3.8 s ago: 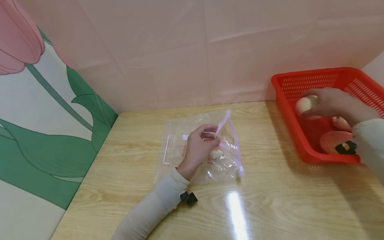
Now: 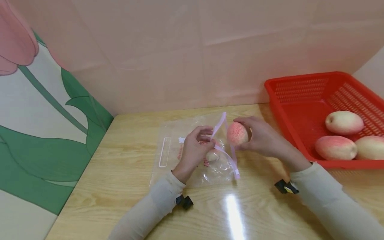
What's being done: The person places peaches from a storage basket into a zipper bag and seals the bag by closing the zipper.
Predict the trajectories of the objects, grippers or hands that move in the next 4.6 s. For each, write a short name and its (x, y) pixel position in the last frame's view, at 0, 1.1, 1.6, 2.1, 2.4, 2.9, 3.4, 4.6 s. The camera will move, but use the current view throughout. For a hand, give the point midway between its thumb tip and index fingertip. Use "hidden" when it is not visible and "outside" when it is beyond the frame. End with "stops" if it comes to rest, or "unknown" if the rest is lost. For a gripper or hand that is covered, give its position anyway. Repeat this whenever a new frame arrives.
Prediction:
pink and cream peach: (238, 134) (229, 145) (224, 148) (225, 149) (224, 151) (221, 150) (219, 151) (213, 151)
right hand: (243, 134) (236, 145) (231, 147) (234, 147) (236, 152) (231, 149) (237, 151) (233, 146)

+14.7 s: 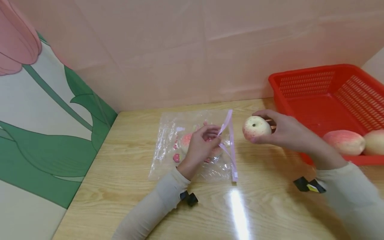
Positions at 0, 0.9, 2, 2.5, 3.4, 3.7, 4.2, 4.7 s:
pink and cream peach: (257, 129) (242, 140) (234, 140) (232, 143) (232, 144) (230, 145) (228, 146) (226, 147)
right hand: (258, 128) (245, 140) (239, 139) (235, 142) (240, 143) (237, 144) stops

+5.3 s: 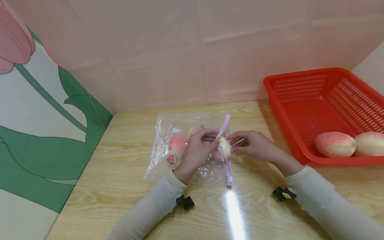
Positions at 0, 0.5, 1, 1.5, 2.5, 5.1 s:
pink and cream peach: (220, 149) (217, 149) (216, 150) (212, 151) stops
right hand: (236, 147) (233, 146) (240, 143) (236, 144) (254, 130) unknown

